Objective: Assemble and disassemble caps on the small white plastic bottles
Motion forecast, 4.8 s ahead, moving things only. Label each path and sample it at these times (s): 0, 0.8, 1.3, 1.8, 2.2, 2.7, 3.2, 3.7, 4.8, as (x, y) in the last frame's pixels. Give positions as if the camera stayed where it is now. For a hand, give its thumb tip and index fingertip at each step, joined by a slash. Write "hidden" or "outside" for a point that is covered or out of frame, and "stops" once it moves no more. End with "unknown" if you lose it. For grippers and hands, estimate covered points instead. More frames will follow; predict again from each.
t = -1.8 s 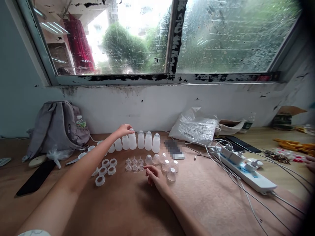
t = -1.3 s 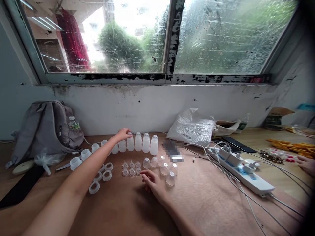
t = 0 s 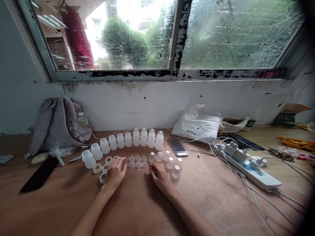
white plastic screw ring: (113, 168) (110, 170) (129, 172) (140, 177) (139, 178) (143, 177) (140, 176) (142, 176) (134, 174)
clear silicone nipple: (144, 165) (140, 177) (140, 179) (141, 177) (142, 176) (143, 175) (140, 176) (142, 175) (137, 175)
left hand: (125, 164)/(127, 159) (120, 169)/(120, 163) (132, 174)/(133, 169) (143, 183)/(143, 171) (141, 183)/(142, 173) (139, 180)/(142, 174) (138, 178)/(139, 178) (139, 183)/(141, 179) (132, 172)/(136, 167)
right hand: (150, 168)/(148, 168) (144, 179)/(140, 176) (150, 172)/(143, 169) (148, 172)/(144, 170) (143, 176)/(142, 177) (144, 169)/(143, 171) (142, 178)/(140, 175) (144, 177)/(144, 173) (139, 175)/(137, 180)

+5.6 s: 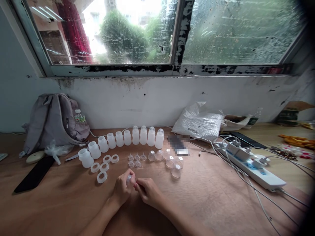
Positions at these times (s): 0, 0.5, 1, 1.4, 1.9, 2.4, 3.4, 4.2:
small white plastic bottle: (127, 138) (127, 138) (128, 138) (128, 139) (134, 152) (133, 174) (134, 168) (134, 170)
white plastic screw ring: (129, 179) (138, 167) (145, 158) (144, 159) (145, 158) (147, 157) (146, 161) (144, 165)
clear silicone nipple: (139, 170) (140, 168) (147, 161) (148, 161) (148, 160) (150, 159) (150, 160) (148, 163)
left hand: (134, 176)/(134, 181) (135, 161)/(137, 157) (129, 135)/(129, 134) (128, 139)/(129, 136) (129, 153)/(130, 152) (128, 173)/(131, 170) (134, 173)/(133, 162) (133, 175)/(136, 163)
right hand: (135, 184)/(136, 193) (144, 170)/(145, 179) (151, 163)/(147, 164) (151, 163)/(147, 164) (152, 163)/(148, 162) (154, 161)/(150, 160) (153, 163)/(150, 160) (150, 164)/(149, 163)

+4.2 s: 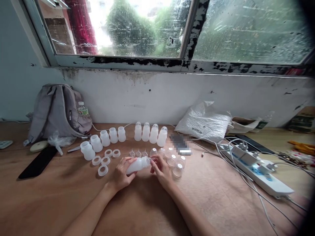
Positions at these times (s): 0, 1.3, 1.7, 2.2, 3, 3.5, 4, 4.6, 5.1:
small white plastic bottle: (135, 166) (135, 169) (134, 168) (136, 168) (137, 172) (137, 173) (132, 166) (136, 171) (140, 169)
white plastic screw ring: (146, 162) (146, 167) (145, 164) (147, 164) (148, 168) (148, 169) (143, 161) (146, 167) (149, 164)
clear silicone nipple: (149, 161) (150, 166) (149, 161) (151, 162) (151, 167) (152, 169) (147, 160) (151, 164) hidden
clear plastic dome cap: (178, 170) (178, 170) (178, 170) (178, 170) (177, 171) (159, 167) (149, 159) (151, 165) (154, 161)
left hand: (134, 171)/(137, 159) (134, 175)/(138, 162) (137, 171)/(138, 163) (140, 173)/(140, 165) (136, 176)/(139, 165) (138, 178)/(140, 167) (133, 171)/(134, 160) (135, 174)/(138, 166) (139, 174)/(141, 164)
right hand: (152, 161)/(151, 160) (151, 160)/(157, 169) (150, 165)/(146, 156) (149, 164)/(147, 157) (177, 169)/(174, 164) (165, 168)/(163, 161) (152, 160)/(151, 155) (152, 165)/(150, 160) (153, 163)/(156, 151)

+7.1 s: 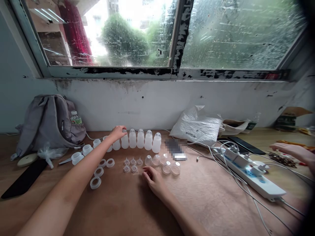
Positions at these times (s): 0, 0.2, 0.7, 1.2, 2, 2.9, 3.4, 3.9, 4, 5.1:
white plastic screw ring: (95, 183) (95, 183) (98, 181) (100, 179) (130, 182) (134, 179) (134, 180) (135, 180) (135, 180) (126, 177)
clear silicone nipple: (134, 169) (134, 169) (134, 169) (133, 170) (130, 181) (134, 178) (134, 179) (135, 179) (135, 179) (129, 179)
left hand: (127, 133)/(127, 130) (127, 133)/(127, 128) (108, 170)/(111, 165) (100, 185)/(100, 183) (132, 187)/(133, 177) (131, 178)/(134, 174) (132, 188)/(135, 175) (133, 188)/(136, 175) (133, 188)/(136, 175) (127, 173)/(129, 177)
right hand: (144, 172)/(142, 170) (144, 172)/(142, 170) (145, 173)/(141, 172) (133, 175)/(131, 171) (144, 174)/(139, 167) (137, 180)/(136, 179) (137, 180)/(137, 179) (138, 179)/(138, 178) (138, 179)/(138, 177) (131, 179)/(132, 183)

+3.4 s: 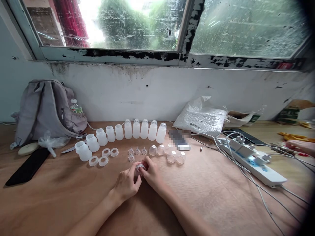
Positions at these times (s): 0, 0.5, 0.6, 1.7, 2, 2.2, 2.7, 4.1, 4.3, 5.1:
small white plastic bottle: (119, 132) (119, 132) (119, 132) (119, 132) (119, 132) (119, 132) (119, 132) (135, 164) (134, 164) (133, 166)
white plastic screw ring: (140, 168) (141, 168) (141, 168) (132, 166) (133, 166) (134, 166) (140, 156) (144, 158) (143, 159) (142, 162)
clear silicone nipple: (140, 167) (141, 168) (141, 168) (135, 168) (135, 167) (137, 167) (143, 158) (148, 158) (147, 158) (146, 160)
left hand: (138, 176)/(141, 164) (139, 176)/(142, 164) (140, 176)/(142, 164) (133, 161)/(135, 166) (132, 161)/(135, 168) (135, 163)/(136, 167) (127, 147)/(123, 137) (138, 170)/(136, 156) (137, 170)/(135, 157) (137, 172)/(136, 159)
right hand: (143, 168)/(144, 167) (144, 168)/(144, 167) (144, 168)/(144, 166) (137, 167)/(138, 171) (138, 167)/(140, 174) (140, 164)/(142, 171) (145, 159)/(146, 163) (151, 156)/(150, 155) (150, 157)/(149, 156) (149, 157)/(150, 162)

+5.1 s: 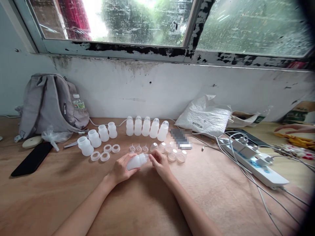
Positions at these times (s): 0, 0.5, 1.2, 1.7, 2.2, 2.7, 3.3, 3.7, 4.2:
small white plastic bottle: (134, 163) (133, 167) (135, 161) (136, 160) (138, 162) (137, 164) (138, 165) (140, 163) (143, 159)
white plastic screw ring: (144, 159) (143, 158) (143, 155) (144, 155) (146, 157) (145, 160) (146, 162) (147, 158) (150, 151)
clear plastic dome cap: (172, 155) (172, 155) (173, 155) (160, 148) (151, 155) (149, 159) (150, 161) (151, 156) (153, 147)
right hand: (150, 154)/(151, 159) (148, 158)/(144, 151) (159, 151)/(160, 143) (166, 147)/(163, 144) (156, 153)/(153, 150) (153, 154)/(151, 153) (152, 155)/(151, 156) (154, 152)/(150, 151) (158, 150)/(152, 150)

